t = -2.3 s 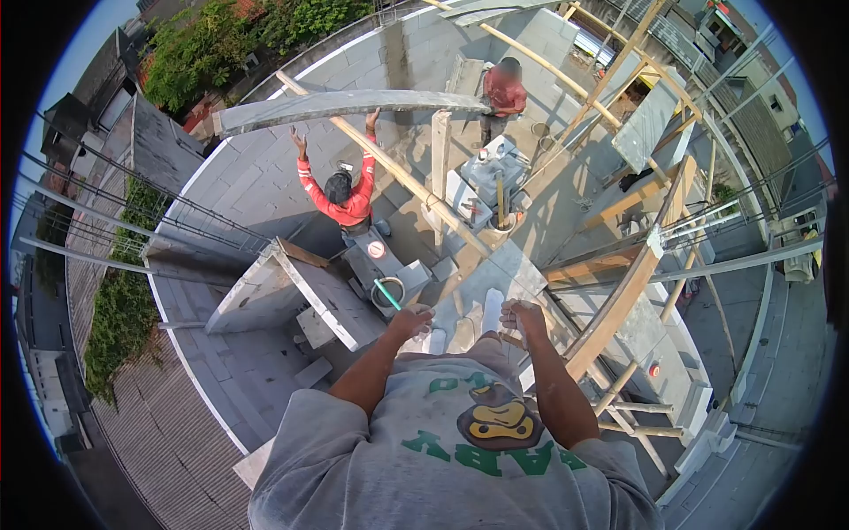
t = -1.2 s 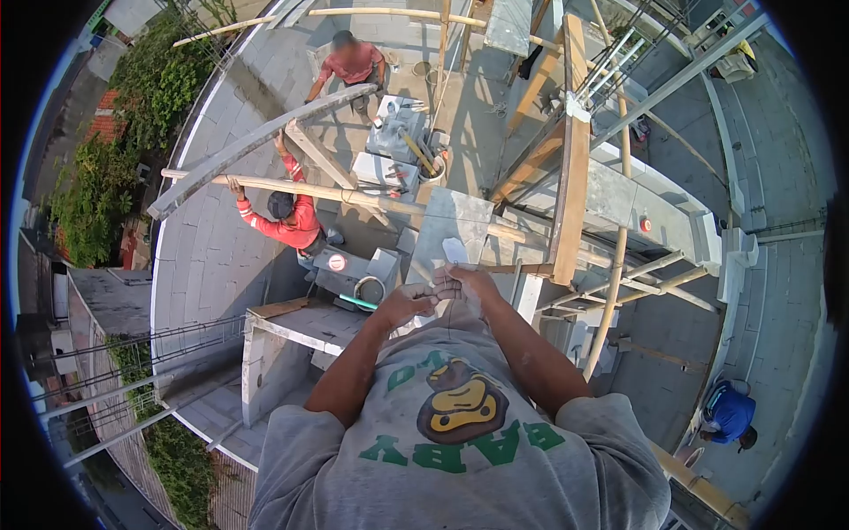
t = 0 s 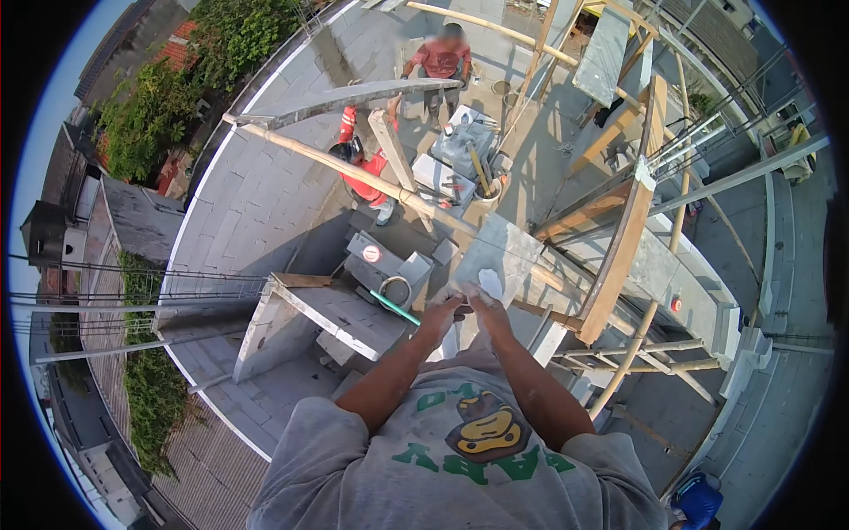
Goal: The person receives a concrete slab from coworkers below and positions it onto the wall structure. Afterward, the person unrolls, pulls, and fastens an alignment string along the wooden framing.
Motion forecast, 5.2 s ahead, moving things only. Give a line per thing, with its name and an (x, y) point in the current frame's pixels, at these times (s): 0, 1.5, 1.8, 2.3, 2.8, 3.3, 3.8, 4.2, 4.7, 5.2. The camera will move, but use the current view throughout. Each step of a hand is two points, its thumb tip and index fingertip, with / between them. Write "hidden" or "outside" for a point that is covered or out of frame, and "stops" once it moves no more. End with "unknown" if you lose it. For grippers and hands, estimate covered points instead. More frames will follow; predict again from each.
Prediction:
long grey concrete slab: (348, 95) (488, 89) (480, 118) (465, 188) (497, 247) (510, 261) (508, 278) (512, 284) (514, 328) (514, 333)
wooden-handled trowel: hidden (471, 283) (471, 283) (466, 286) (461, 288) (457, 290) (449, 341) (446, 368) (440, 412) (436, 417)
left hand: (459, 295)/(464, 295) (434, 293)/(436, 299) (429, 316)/(431, 322) (419, 319)/(418, 321) (456, 301)/(448, 304) (453, 300)/(448, 302) (440, 343)/(432, 349) (426, 348)/(417, 353) (430, 381)/(415, 382) (432, 383)/(418, 379)
right hand: (473, 294)/(467, 291) (507, 149)/(507, 149) (506, 194)/(506, 194) (522, 276)/(521, 273) (529, 341)/(522, 338) (529, 364)/(521, 363) (533, 400)/(524, 397) (521, 435)/(514, 430) (501, 474)/(495, 466) (482, 499)/(474, 490)

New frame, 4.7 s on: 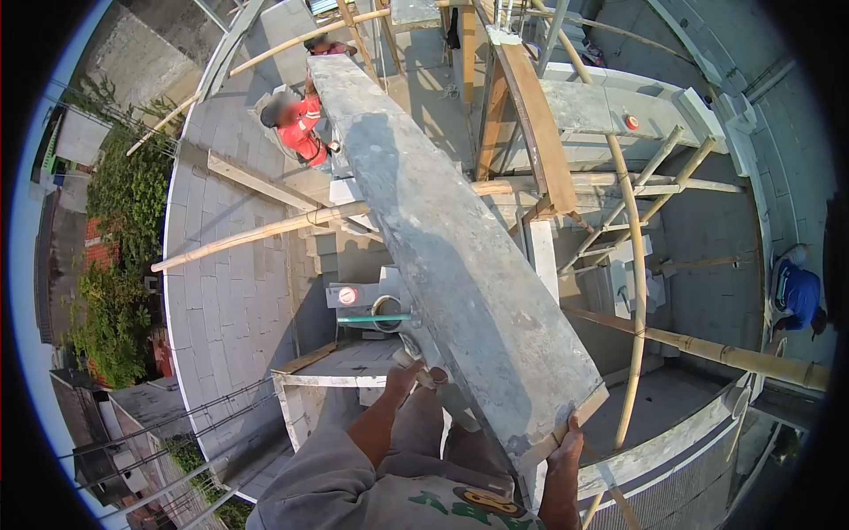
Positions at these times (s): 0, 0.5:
right hand: (574, 413)/(563, 408) (576, 453)/(563, 449)

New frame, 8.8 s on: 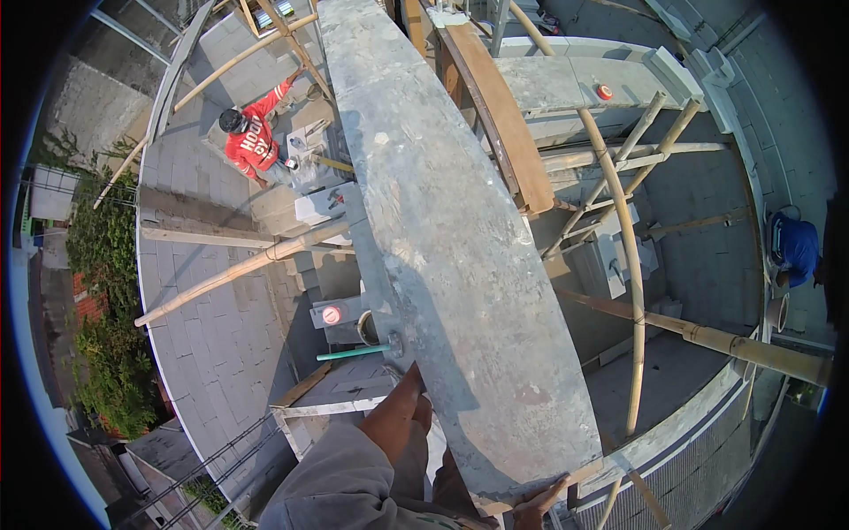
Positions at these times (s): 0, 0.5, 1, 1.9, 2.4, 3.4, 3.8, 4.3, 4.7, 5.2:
long grey concrete slab: (438, 225) (436, 228) (434, 192) (392, 205) (391, 220) (391, 248) stops
green-handled mallet: (361, 351) (361, 351) (361, 351) (361, 351) (361, 351) (361, 351) (347, 352) (342, 397) (381, 390) (385, 386)
right hand: (567, 479)/(553, 473) (566, 477)/(550, 472) (548, 427)/(530, 422) (461, 328)/(446, 328) (440, 325)/(427, 334) (388, 361)/(399, 353) (368, 352)/(364, 342) (352, 395)/(358, 389) (389, 380)/(389, 377) (388, 373)/(389, 372)

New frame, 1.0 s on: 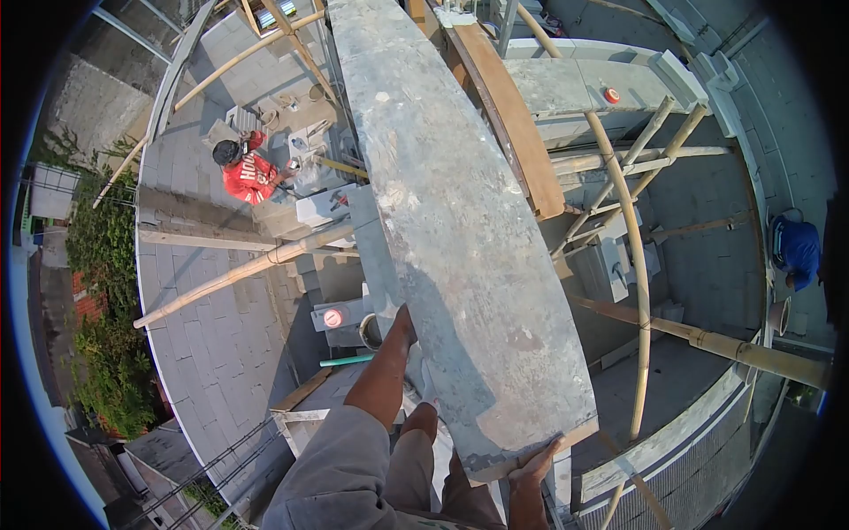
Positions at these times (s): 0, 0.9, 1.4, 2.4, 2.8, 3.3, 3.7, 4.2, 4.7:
long grey concrete slab: (451, 199) (401, 209) (399, 224) (399, 254) stops
green-handled mallet: (352, 360) (352, 360) (352, 360) (352, 360) (352, 359) (347, 405) (387, 398) (391, 393) (409, 392)
wooden-handled trowel: hidden hidden hidden hidden hidden hidden hidden (489, 395) (505, 402)
left hand: (421, 296)/(432, 298) (485, 412)/(483, 409) (492, 428)/(492, 422) (507, 410)/(509, 407) (504, 407)/(509, 404) (493, 398)/(502, 396) (493, 399)/(496, 397) (494, 392)/(497, 391) (490, 393)/(486, 389)
right hand: (563, 439)/(543, 432) (474, 338)/(456, 336) (449, 333)/(435, 342) (396, 370)/(407, 361) (374, 359)/(369, 349) (358, 404)/(365, 398) (396, 388)/(396, 385) (395, 381)/(396, 379) (412, 371)/(419, 365)

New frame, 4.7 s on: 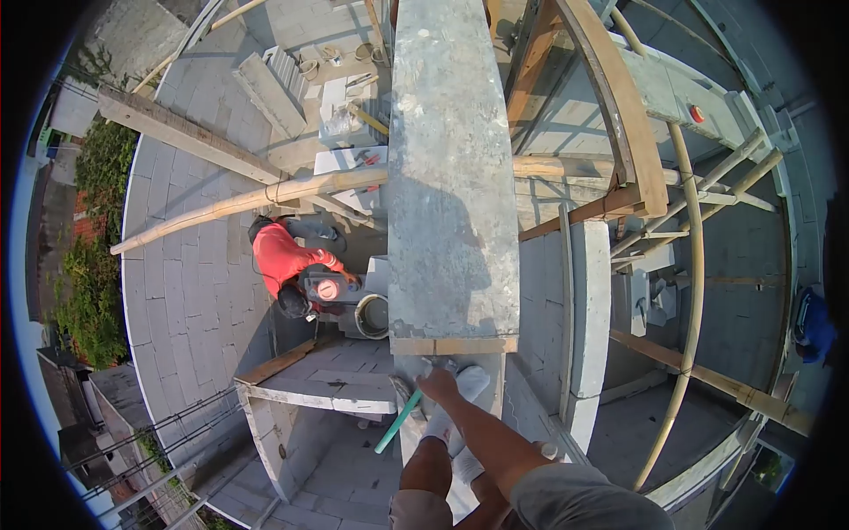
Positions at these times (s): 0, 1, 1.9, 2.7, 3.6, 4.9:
long grey concrete slab: (452, 166) (448, 179) (432, 171) (437, 153) (446, 150) (445, 170)
wooden-handled trowel: (548, 452) (553, 453) hidden hidden hidden (566, 438)
left hand: (531, 436)/(523, 430) (533, 450)/(525, 442) (542, 435)/(540, 440) (547, 452)/(535, 446) (472, 396)/(465, 387) (472, 399)/(470, 392)
right hand: (421, 382)/(430, 376) (454, 321)/(451, 328) (448, 330)/(469, 311) (448, 331)/(467, 313) (478, 316)/(474, 323) (477, 316)/(475, 325)

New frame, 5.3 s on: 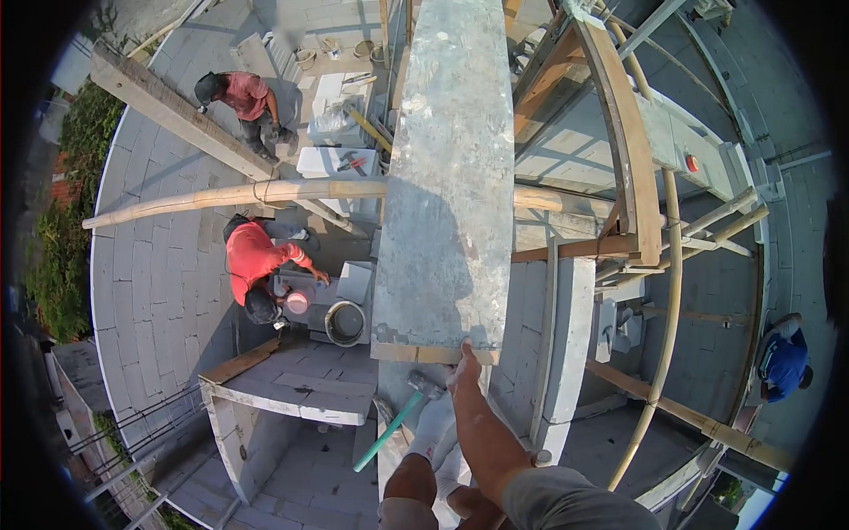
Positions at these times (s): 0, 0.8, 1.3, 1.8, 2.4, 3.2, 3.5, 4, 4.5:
long grey concrete slab: (451, 172) (454, 148) (451, 124) stops
wooden-handled trowel: (541, 458) (542, 461) (542, 463) (479, 453) (612, 515) (741, 458) (713, 454) (676, 441) (654, 404)
thin metal strip: hidden hidden hidden (544, 444) (688, 447) hidden hidden hidden hidden
left hand: (454, 413)/(453, 406) (461, 406)/(464, 400) (555, 458)/(536, 458) (504, 453)/(496, 443) (643, 521)/(612, 481) outside unknown
right hand: (466, 340)/(463, 342) (471, 295)/(466, 302) (507, 343)/(509, 344) (558, 458)/(561, 443) (674, 513)/(659, 492) (754, 431)/(743, 434) (715, 442)/(695, 451) (672, 451)/(666, 447) (650, 422)/(647, 421)

